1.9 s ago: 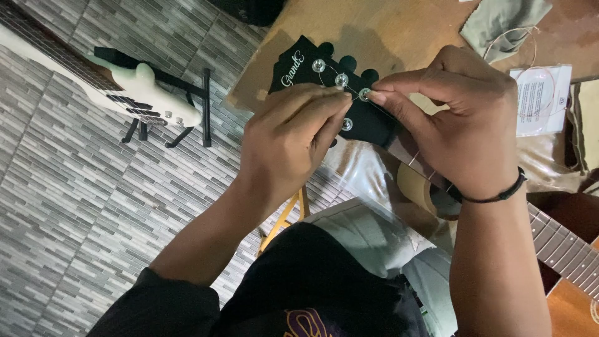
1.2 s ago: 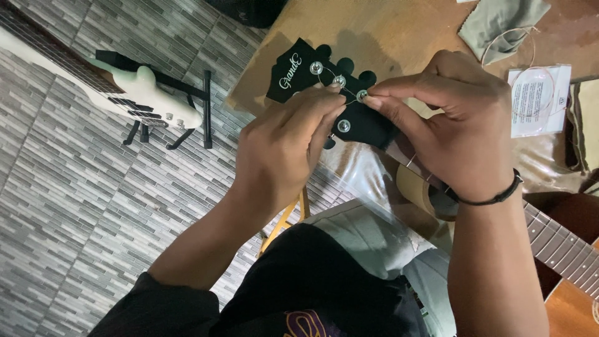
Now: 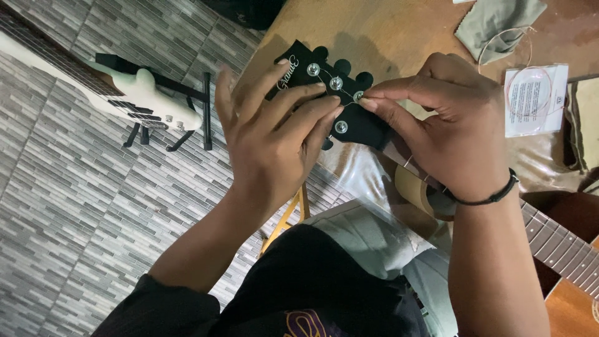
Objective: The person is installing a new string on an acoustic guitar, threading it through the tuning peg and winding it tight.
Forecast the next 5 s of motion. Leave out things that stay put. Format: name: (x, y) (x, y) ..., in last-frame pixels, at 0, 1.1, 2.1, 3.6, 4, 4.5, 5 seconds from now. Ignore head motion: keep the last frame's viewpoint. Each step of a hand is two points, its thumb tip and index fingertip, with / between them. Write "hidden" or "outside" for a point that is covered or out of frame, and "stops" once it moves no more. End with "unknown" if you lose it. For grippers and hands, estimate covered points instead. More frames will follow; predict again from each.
thin bronze guitar string: (353, 102) (353, 102) (344, 99) (313, 71) (317, 73) (316, 78) (324, 72)
left hand: (338, 104)/(335, 102) (339, 111)/(330, 98) (318, 75)/(314, 56) (306, 74)/(312, 60) (304, 71)/(314, 62) (305, 70)/(312, 60) (294, 65)/(313, 58)
right hand: (368, 98)/(374, 88) (365, 98)/(370, 98) (358, 89)/(365, 86) (322, 73)/(327, 67) (327, 76)/(326, 90) (331, 83)/(326, 83) (347, 73)/(342, 76)

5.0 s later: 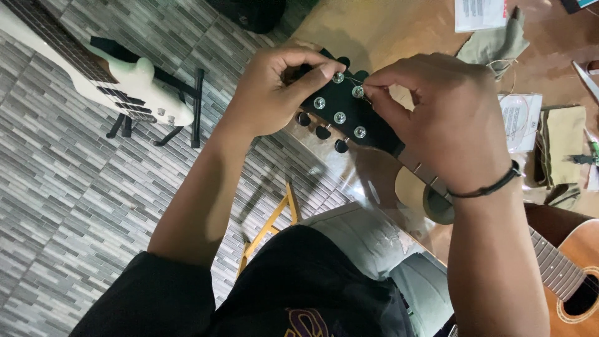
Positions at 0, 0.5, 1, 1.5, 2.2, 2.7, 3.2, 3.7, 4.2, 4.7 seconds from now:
thin bronze guitar string: (357, 81) (340, 78) (343, 81) (339, 90) (352, 84) (347, 84) (348, 86) (348, 83) (342, 89) (341, 85)
left hand: (332, 72)/(345, 67) (329, 70)/(332, 69) (333, 77)/(333, 75) (337, 83)/(332, 82) (325, 71)/(325, 79) (322, 68)/(322, 77) (326, 70)/(333, 68) (328, 76)/(341, 67) stops
right hand: (377, 84)/(373, 87) (365, 77)/(347, 91) (356, 82)/(350, 94) (349, 89)/(351, 102) (368, 81)/(370, 94) (366, 80)/(361, 97) (356, 87)/(360, 98) (372, 76)/(365, 103) (357, 86)/(356, 106) (358, 86)/(355, 96)

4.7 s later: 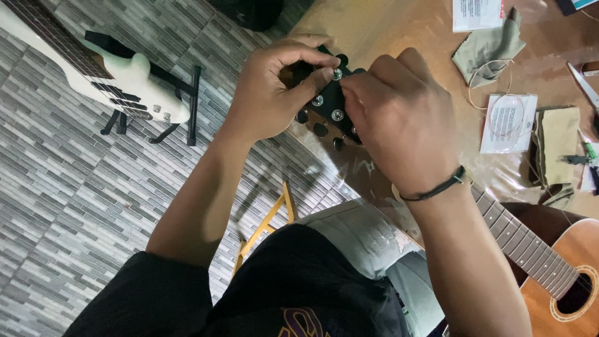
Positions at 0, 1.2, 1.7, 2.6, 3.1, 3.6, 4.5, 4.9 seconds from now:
thin bronze guitar string: (339, 81) (348, 79) (351, 81) (350, 81) (356, 98) (366, 95) (375, 102) (375, 102)
left hand: (331, 73)/(337, 62) (361, 27)/(361, 32) (351, 62)/(344, 59) (362, 44)/(358, 48) (355, 65)/(358, 55) (342, 96)/(356, 77) (356, 102)/(346, 83) (346, 83)/(351, 71)
right hand: (356, 83)/(353, 93) (369, 91)/(365, 95) (366, 89)/(363, 101) (366, 92)/(365, 97) (380, 86)/(399, 75) (386, 101)/(391, 103) (387, 63)/(393, 83) (392, 65)/(395, 86)

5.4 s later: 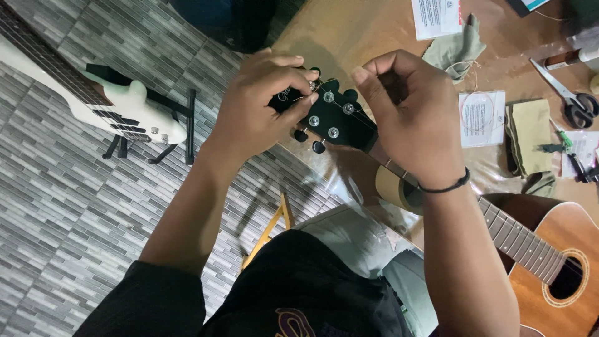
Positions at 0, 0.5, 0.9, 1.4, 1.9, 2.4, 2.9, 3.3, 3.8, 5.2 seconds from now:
thin bronze guitar string: (341, 104) (337, 94) (332, 102) (330, 93) (334, 100) stops
left hand: (316, 99)/(308, 96) (295, 84)/(286, 89) (299, 76)/(283, 76) (300, 75)/(282, 77) (295, 80)/(280, 81) (298, 78)/(279, 82) stops
right hand: (358, 71)/(363, 86) (366, 90)/(372, 100) (354, 114)/(361, 117) (337, 88)/(347, 95) (323, 74)/(315, 68) (320, 73)/(311, 69) (320, 67)/(314, 62) (313, 64)/(334, 80) (319, 56)/(317, 74) (317, 53)/(325, 79)

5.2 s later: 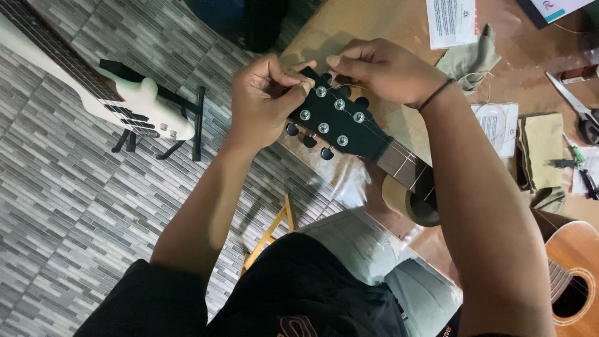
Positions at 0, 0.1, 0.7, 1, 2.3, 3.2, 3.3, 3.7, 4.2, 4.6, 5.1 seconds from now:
thin bronze guitar string: (345, 109) (345, 109) (347, 109) (347, 109) (326, 101) (327, 91) (326, 91) (325, 90) (325, 87) (326, 89) (316, 96)
left hand: (311, 85)/(292, 89) (310, 82)/(293, 89) (315, 93)/(300, 95) (325, 106)/(314, 104) (324, 87)/(323, 77) (309, 74)/(300, 72) (309, 82)/(299, 63) (312, 80)/(310, 60) (311, 71)/(303, 52) (315, 97)/(325, 83) (302, 111)/(294, 101)
right hand: (329, 60)/(336, 86) (328, 69)/(341, 86) (334, 78)/(339, 84) (330, 82)/(343, 94) (337, 102)/(341, 112) (338, 85)/(341, 83) (336, 83)/(337, 79) (335, 88)/(336, 86) (334, 89)/(333, 88) (335, 85)/(337, 84) (332, 80)/(335, 85)

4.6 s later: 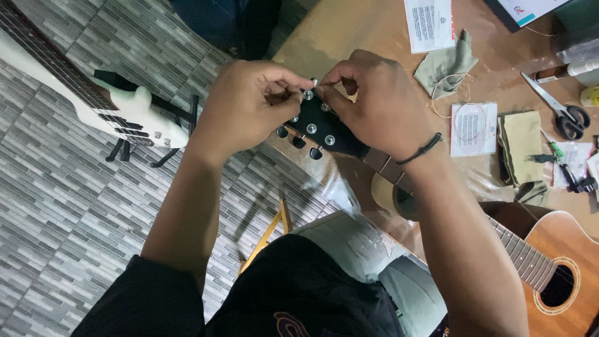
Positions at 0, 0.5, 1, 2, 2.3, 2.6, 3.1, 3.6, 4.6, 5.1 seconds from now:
thin bronze guitar string: (314, 92) (305, 99) (320, 103) (320, 96) stops
left hand: (304, 99)/(314, 85) (292, 113)/(285, 104) (323, 116)/(320, 110) (317, 110)/(304, 75) (325, 104)/(309, 61) (330, 96)/(311, 68) (311, 85)/(304, 67) (331, 65)/(334, 69) (306, 55)/(298, 59) (306, 56)/(297, 59)
right hand: (323, 88)/(325, 87) (320, 83)/(324, 88) (334, 104)/(324, 89) (327, 68)/(328, 53) (328, 76)/(326, 69) (333, 86)/(329, 75) (325, 76)/(331, 86) (329, 77)/(328, 79) (329, 94)/(329, 96) (330, 95)/(331, 96)

